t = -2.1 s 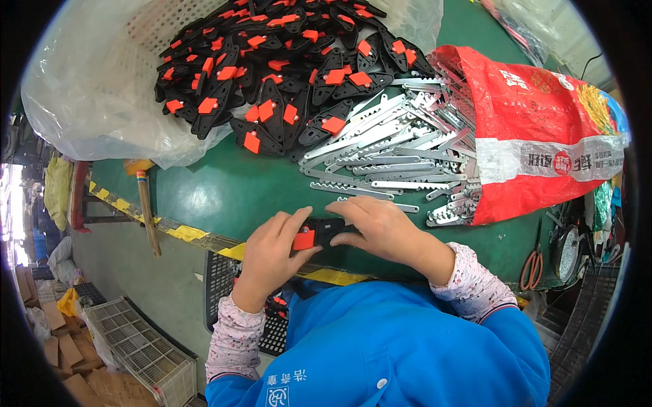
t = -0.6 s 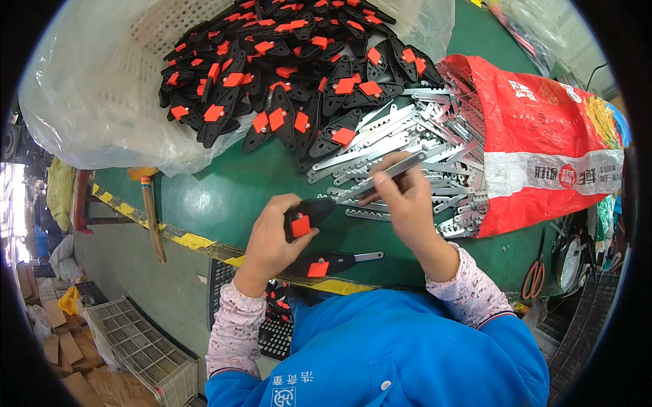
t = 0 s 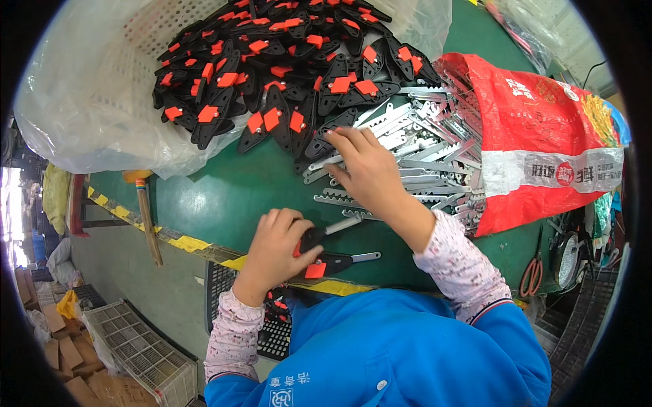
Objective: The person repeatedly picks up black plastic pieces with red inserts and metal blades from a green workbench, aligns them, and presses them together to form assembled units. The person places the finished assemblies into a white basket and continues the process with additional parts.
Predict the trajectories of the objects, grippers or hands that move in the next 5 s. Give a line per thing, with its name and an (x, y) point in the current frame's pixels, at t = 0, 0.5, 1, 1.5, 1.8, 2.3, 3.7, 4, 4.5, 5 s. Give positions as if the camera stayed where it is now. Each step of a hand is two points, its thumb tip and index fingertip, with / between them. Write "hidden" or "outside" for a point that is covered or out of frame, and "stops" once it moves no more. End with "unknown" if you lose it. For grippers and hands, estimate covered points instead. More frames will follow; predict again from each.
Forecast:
black plastic piece with red insert: (304, 242) (301, 249) (299, 257) stops
black plastic piece with red insert: (330, 135) (301, 209) (284, 214) (285, 211) (292, 212) (300, 214) (276, 246) stops
notched metal blade: (342, 225) (342, 231) (342, 240) stops
notched metal blade: hidden hidden hidden (334, 143) (322, 193) (331, 198) (325, 221) stops
notched metal blade: hidden hidden hidden hidden hidden hidden (334, 204) (327, 206) (330, 209) (326, 231)
left hand: (317, 247)/(309, 222) (307, 220)/(288, 175) (294, 226)/(277, 186) (296, 222)/(278, 189) (298, 222)/(284, 186) (298, 227)/(291, 191) (290, 226)/(275, 184) (282, 229)/(271, 194) (293, 235)/(287, 196) (285, 235)/(290, 205)
right hand: (328, 166)/(329, 134) (305, 220)/(308, 200) (354, 130)/(350, 118) (343, 144)/(338, 136) (332, 187)/(328, 182) (330, 203)/(326, 190) (351, 199)/(349, 189) (342, 203)/(336, 191) (335, 207)/(337, 194) (336, 208)/(336, 194)

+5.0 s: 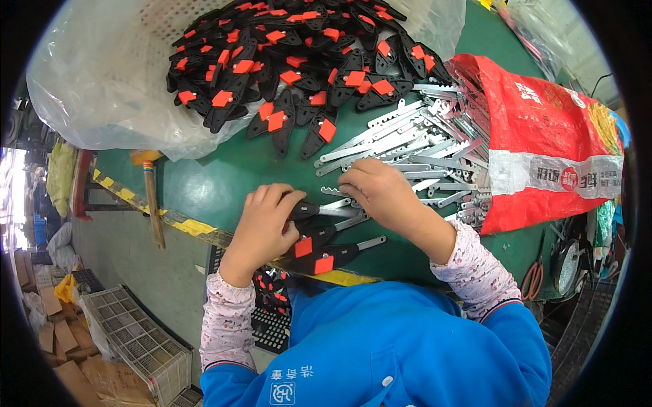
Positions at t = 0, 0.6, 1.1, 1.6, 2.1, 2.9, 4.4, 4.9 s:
black plastic piece with red insert: (296, 212) (286, 237) stops
black plastic piece with red insert: (279, 122) (282, 115) (276, 186) (294, 193) (288, 201) (296, 211) (296, 211) hidden
black plastic piece with red insert: (265, 114) (265, 114) (265, 114) (265, 114) (265, 114) (265, 114) (306, 176) (304, 186)
notched metal blade: hidden hidden (333, 173) (344, 186) (326, 192) (344, 210) (344, 210) hidden
notched metal blade: hidden hidden hidden hidden hidden (338, 165) (351, 169) (329, 189)
left hand: (291, 223)/(299, 193) (288, 130)/(270, 114) (280, 199)/(274, 162) (290, 209)/(293, 169) (293, 211)/(286, 177) (299, 193)/(293, 177) (302, 202)/(301, 161) (308, 210)/(298, 179)
right hand: (344, 198)/(345, 184) (353, 199)/(349, 190) (339, 179)/(332, 169) (340, 194)/(341, 175) (334, 219)/(333, 197) (344, 167)/(348, 154) (354, 179)/(361, 163) (319, 202)/(321, 180)

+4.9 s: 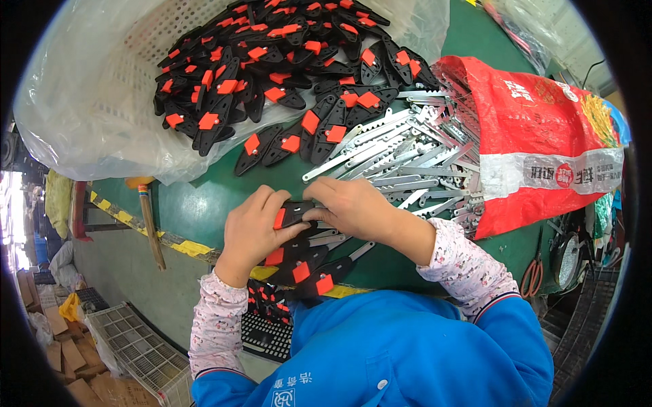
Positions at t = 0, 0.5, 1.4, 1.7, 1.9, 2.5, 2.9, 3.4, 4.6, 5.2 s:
black plastic piece with red insert: (324, 281) (324, 281) (324, 281) (324, 281) (324, 281) (298, 309) hidden hidden hidden hidden
black plastic piece with red insert: (301, 269) (301, 269) (301, 269) (301, 269) (301, 269) (277, 297) hidden hidden hidden hidden
black plastic piece with red insert: (277, 254) (277, 254) (277, 254) (277, 254) (277, 254) (256, 287) hidden hidden hidden hidden
black plastic piece with red insert: (288, 215) (274, 233) hidden hidden hidden hidden hidden hidden hidden hidden
black plastic piece with red insert: (331, 134) (329, 144) (271, 211) (286, 214) (286, 214) hidden hidden hidden hidden hidden
notched metal blade: (319, 206) (317, 224) (316, 224) (316, 224) (316, 224) hidden hidden hidden hidden hidden
notched metal blade: hidden hidden (314, 192) (325, 201) (328, 200) (286, 261) hidden hidden hidden hidden
left hand: (300, 227)/(288, 198) (286, 239)/(281, 211) (276, 223)/(265, 187) (284, 231)/(279, 191) (287, 232)/(280, 193) (280, 257)/(269, 252) (239, 258)/(229, 248) (306, 177)/(277, 145) (280, 116)/(249, 93) (306, 242)/(271, 211)
right hand: (310, 219)/(311, 197) (329, 151)/(316, 141) (324, 198)/(326, 186) (321, 209)/(326, 195) (331, 211)/(341, 195) (318, 295)/(295, 264) (340, 257)/(329, 243) (359, 191)/(361, 178) (326, 80)/(321, 62) (386, 71)/(391, 59)

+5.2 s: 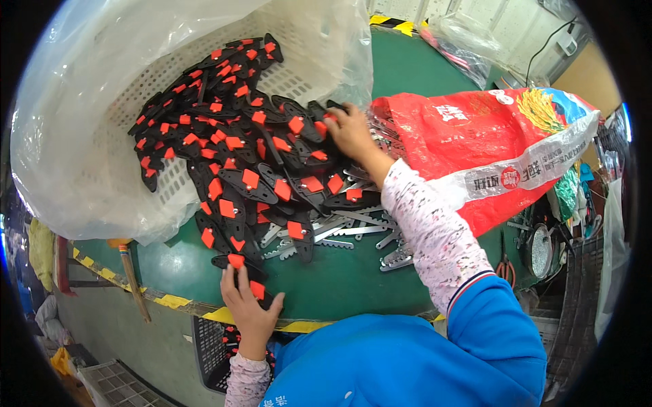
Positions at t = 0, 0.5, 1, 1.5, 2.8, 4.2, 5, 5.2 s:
black plastic piece with red insert: (257, 292) (255, 285) (260, 289) (262, 288) (266, 297) (287, 329) (307, 332) (304, 332)
black plastic piece with red insert: (300, 233) (300, 233) (300, 233) (320, 268) (289, 292) stops
notched metal blade: hidden hidden hidden hidden (367, 239) (311, 288) (337, 318) (339, 317)
left hand: (271, 288)/(235, 265) (274, 284)/(241, 262) (268, 287)/(242, 266) (269, 283)/(247, 265) (250, 307)/(237, 292) (300, 341)/(262, 308) (306, 343)/(299, 313) (305, 343)/(298, 314)
right hand: (322, 123)/(326, 110) (383, 176)/(386, 151) (412, 256)/(404, 222) (348, 255)/(349, 247) (372, 249)/(372, 244) (306, 311)/(301, 302) (339, 325)/(339, 310) (339, 325)/(346, 313)

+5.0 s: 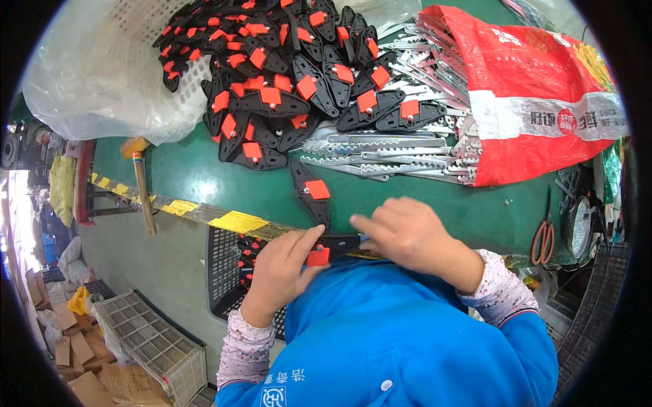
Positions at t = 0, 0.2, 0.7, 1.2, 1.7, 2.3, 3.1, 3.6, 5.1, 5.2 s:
black plastic piece with red insert: (313, 192) (313, 192) (310, 190) (311, 185) (285, 203) (290, 206) (312, 220) (305, 226) stops
black plastic piece with red insert: (270, 102) (270, 102) (270, 102) (270, 102) (270, 102) (270, 102) (270, 102) (291, 140) (308, 196) (316, 197)
notched metal blade: (365, 239) (366, 238) (374, 234) (381, 230) stops
notched metal blade: hidden hidden hidden hidden (321, 169) (325, 184) (344, 201) (355, 212) stops
notched metal blade: hidden hidden hidden hidden hidden hidden hidden (343, 169) (354, 182) (357, 184)
left hand: (321, 267)/(321, 225) (320, 266)/(319, 227) (335, 260)/(322, 223) (327, 189)/(293, 157) (287, 219)/(281, 179) (285, 221)/(287, 182) (316, 235)/(313, 200) (293, 161)/(283, 132) (301, 217)/(309, 174) (307, 217)/(315, 173)
right hand: (365, 249)/(368, 229) (365, 250)/(376, 235) (322, 206)/(327, 186) (349, 161)/(348, 156) (327, 172)/(326, 167) (329, 187)/(328, 179) (329, 232)/(324, 201) (346, 169)/(345, 159) (362, 186)/(378, 172) (355, 197)/(375, 181)

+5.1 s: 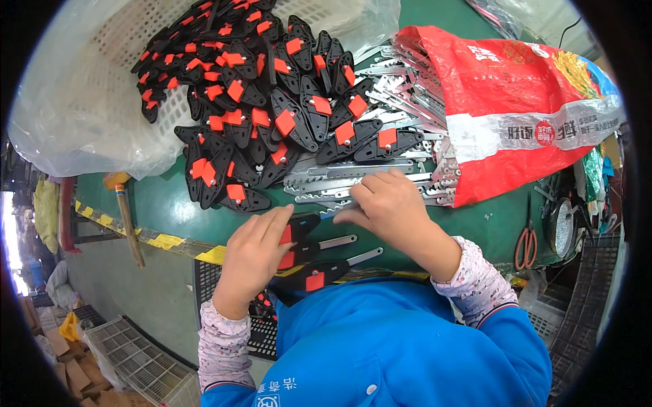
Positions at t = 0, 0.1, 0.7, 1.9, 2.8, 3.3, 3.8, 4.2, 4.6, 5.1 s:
black plastic piece with red insert: (292, 230) (300, 231) (298, 247) (286, 258) hidden hidden hidden hidden hidden hidden
black plastic piece with red insert: (347, 139) (347, 139) (340, 140) (274, 220) (307, 234) (313, 238) (317, 250) (335, 258) (250, 288) hidden
black plastic piece with red insert: (213, 177) (213, 177) (213, 177) (213, 177) (213, 177) (213, 177) (213, 177) (213, 177) (213, 177) (236, 198)
notched metal blade: (336, 213) (339, 215) (336, 233) (336, 234) (336, 234) hidden hidden hidden hidden hidden
notched metal blade: hidden hidden hidden (314, 205) (339, 226) (338, 234) (349, 243) (350, 247) (266, 279) hidden
left hand: (287, 248)/(291, 207) (292, 247)/(298, 207) (311, 258)/(299, 230) (276, 233)/(263, 196) (305, 235)/(303, 220) (313, 225)/(306, 221) (340, 267)/(316, 238) (349, 264)/(329, 236) (263, 288)/(244, 267) (254, 203)/(227, 183)
right hand: (344, 215)/(359, 201) (338, 226)/(356, 210) (342, 159)/(335, 138) (318, 205)/(319, 196) (341, 219)/(341, 207) (323, 220)/(325, 207) (357, 248)/(357, 234) (354, 248)/(359, 233) (360, 207)/(360, 202) (341, 201)/(341, 195)

